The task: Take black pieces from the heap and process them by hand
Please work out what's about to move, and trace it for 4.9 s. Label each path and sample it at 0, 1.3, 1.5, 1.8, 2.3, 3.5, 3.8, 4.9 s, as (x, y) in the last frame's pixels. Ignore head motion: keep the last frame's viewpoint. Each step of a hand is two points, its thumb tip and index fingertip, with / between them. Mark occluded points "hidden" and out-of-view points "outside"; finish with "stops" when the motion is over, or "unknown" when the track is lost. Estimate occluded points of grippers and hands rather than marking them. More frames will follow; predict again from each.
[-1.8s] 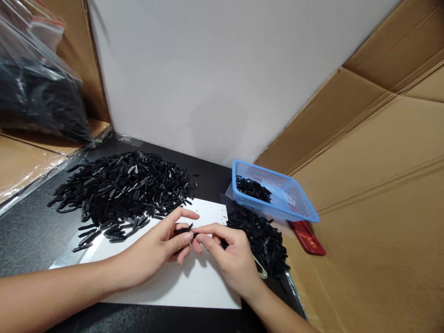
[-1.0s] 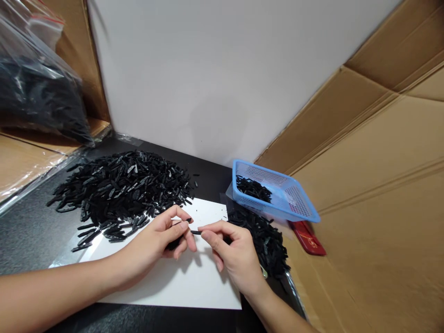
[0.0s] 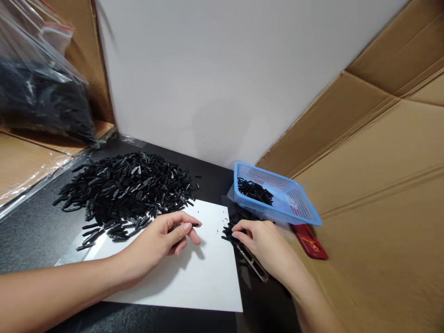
small black plastic piece: (196, 225) (204, 229) (205, 228) hidden hidden hidden hidden hidden
small black plastic piece: hidden hidden hidden (188, 233) (192, 240) (207, 227) (207, 228) hidden
handful of black plastic pieces: hidden hidden hidden (232, 249) (225, 246) (232, 234) (232, 234) (236, 245)
left hand: (199, 224)/(200, 229) (197, 241)/(204, 237) (200, 234)/(206, 237) (203, 233)/(207, 229) (204, 239)/(207, 221) (200, 225)/(197, 235) (203, 222)/(194, 238) (204, 224)/(194, 240)
right hand: (232, 229)/(229, 235) (208, 228)/(203, 233) (210, 226)/(206, 236) (220, 221)/(218, 235) (199, 240)/(191, 240) (215, 222)/(219, 237) (214, 221)/(218, 237) (229, 216)/(230, 235)

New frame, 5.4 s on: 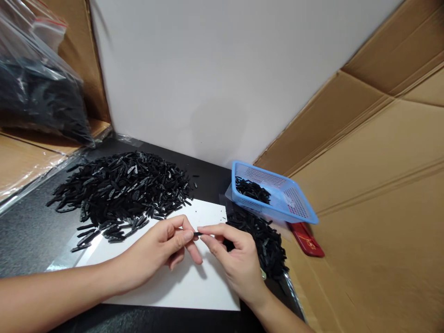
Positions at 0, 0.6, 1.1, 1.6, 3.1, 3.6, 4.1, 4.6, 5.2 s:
small black plastic piece: (197, 234) (199, 234) (194, 232) (196, 229) (205, 222) (200, 233) hidden hidden hidden
small black plastic piece: hidden hidden hidden hidden hidden hidden (186, 232) (194, 229) (203, 224)
handful of black plastic pieces: (228, 244) (231, 248) (224, 249) (218, 242) (234, 234) (222, 236) (227, 247) (225, 242) (233, 237)
left hand: (199, 228)/(192, 244) (201, 235)/(197, 246) (198, 237)/(192, 245) (198, 235)/(189, 247) (191, 241)/(196, 237) (203, 228)/(184, 245) (189, 243)/(202, 217) (194, 233)/(199, 213) (189, 223)/(197, 221)
right hand: (203, 235)/(196, 232) (206, 236)/(204, 238) (202, 236)/(196, 236) (205, 231)/(199, 238) (213, 221)/(212, 231) (204, 229)/(208, 241) (217, 217)/(222, 238) (201, 231)/(194, 230) (209, 224)/(209, 234)

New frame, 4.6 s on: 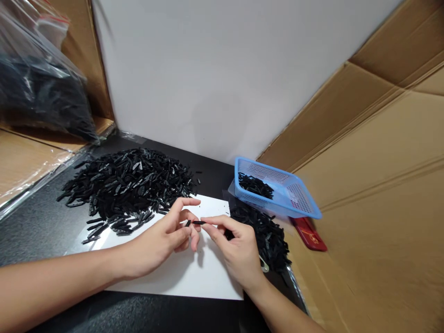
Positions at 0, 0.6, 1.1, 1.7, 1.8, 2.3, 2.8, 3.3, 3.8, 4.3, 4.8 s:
small black plastic piece: (198, 222) (207, 217) (208, 217) hidden hidden hidden hidden hidden hidden hidden hidden
small black plastic piece: hidden hidden hidden hidden hidden (191, 223) (200, 220) (199, 224) (205, 218) hidden hidden
handful of black plastic pieces: (228, 234) (236, 229) (231, 225) (228, 234) (226, 234) (230, 230) (233, 234) (228, 233) (231, 226) (231, 236) (225, 234)
left hand: (198, 226)/(203, 206) (194, 217)/(201, 215) (199, 215)/(201, 215) (199, 219)/(201, 210) (200, 221)/(202, 212) (195, 222)/(201, 216) (202, 219)/(199, 222) (200, 222)/(198, 216) (197, 219)/(199, 215) (197, 218)/(198, 209) (198, 222)/(199, 207)
right hand: (205, 224)/(198, 223) (213, 217)/(213, 227) (214, 215)/(221, 229) (205, 223)/(201, 219) (203, 225)/(197, 221) (207, 220)/(204, 228) (226, 210)/(226, 224) (205, 224)/(199, 223) (212, 215)/(210, 223) (223, 211)/(222, 229) (203, 225)/(196, 224)

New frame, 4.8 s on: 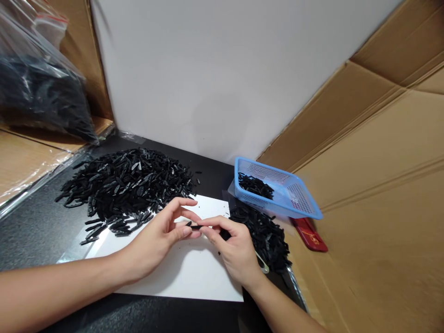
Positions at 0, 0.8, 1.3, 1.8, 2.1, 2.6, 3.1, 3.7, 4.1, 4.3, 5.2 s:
small black plastic piece: (195, 227) (202, 225) (202, 223) (198, 225) (196, 228) (190, 235) (203, 223) (196, 227) (197, 235) (198, 240) (194, 225)
handful of black plastic pieces: (225, 235) (229, 231) (229, 231) (225, 243) (220, 250) (224, 243) (229, 235) (228, 238) (225, 242) (223, 245) (221, 245)
left hand: (198, 224)/(198, 208) (202, 226)/(199, 225) (200, 226)/(187, 226) (198, 226)/(184, 224) (195, 229)/(184, 230) (185, 235)/(178, 235) (200, 226)/(198, 226) (203, 232)/(197, 239) (200, 236)/(198, 245) (202, 241)/(198, 249) (200, 218)/(195, 231)
right hand: (202, 226)/(195, 225) (209, 220)/(204, 225) (208, 221)/(203, 224) (201, 232)/(199, 240) (202, 236)/(197, 243) (198, 245)/(192, 255) (207, 223)/(207, 234) (203, 230)/(206, 233) (204, 237)/(205, 240) (204, 244)/(205, 246) (194, 237)/(192, 235)

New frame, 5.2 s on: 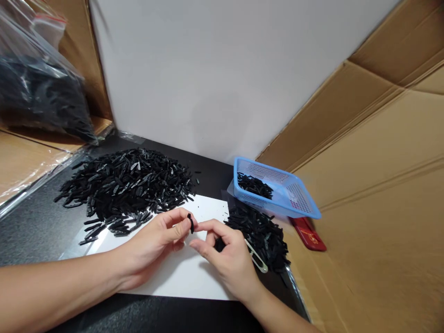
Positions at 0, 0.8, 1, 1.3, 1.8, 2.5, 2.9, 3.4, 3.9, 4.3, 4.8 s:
small black plastic piece: (191, 225) (201, 227) (199, 226) (196, 221) (199, 227) (212, 217) hidden hidden hidden hidden hidden
small black plastic piece: hidden hidden hidden hidden hidden (194, 222) (196, 223) (197, 229) (198, 228) (197, 230) (206, 219)
handful of black plastic pieces: (219, 244) (227, 243) (227, 239) (229, 233) (228, 242) (233, 229) (231, 238) (225, 233) (223, 232) (220, 235) (218, 245)
left hand: (198, 218)/(193, 231) (199, 218)/(196, 226) (201, 225)/(195, 233) (198, 221)/(189, 231) (201, 225)/(193, 234) (199, 223)/(200, 218) (200, 220)/(201, 220) (199, 220)/(193, 228) (199, 222)/(195, 227) (204, 227)/(195, 228) (201, 220)/(200, 228)
right hand: (193, 237)/(190, 234) (204, 234)/(207, 247) (203, 231)/(209, 243) (206, 225)/(207, 231) (203, 232)/(197, 226) (215, 216)/(214, 218) (221, 208)/(224, 224) (202, 227)/(199, 232) (203, 222)/(209, 237) (200, 224)/(205, 238) (209, 212)/(207, 225)

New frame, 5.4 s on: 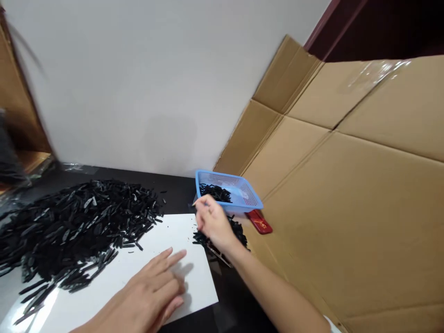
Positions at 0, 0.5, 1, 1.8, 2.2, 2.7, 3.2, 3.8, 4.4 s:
handful of black plastic pieces: hidden hidden hidden (130, 234) (131, 246) (118, 248) (127, 245) (145, 270) (144, 266)
left hand: (178, 299)/(196, 293) (177, 309)/(181, 318) (165, 257)/(167, 279) (130, 227)/(147, 241) (136, 222)/(135, 240) (133, 215)/(117, 251) (137, 218)/(139, 236) (165, 242)/(168, 229) (160, 237)/(163, 251)
right hand: (198, 198)/(195, 206) (204, 184)/(202, 182) (126, 230)/(127, 215) (127, 232)/(123, 236) (142, 268)/(128, 246) (151, 296)/(152, 252) (161, 276)/(160, 246) (159, 249)/(153, 238) (171, 243)/(168, 253)

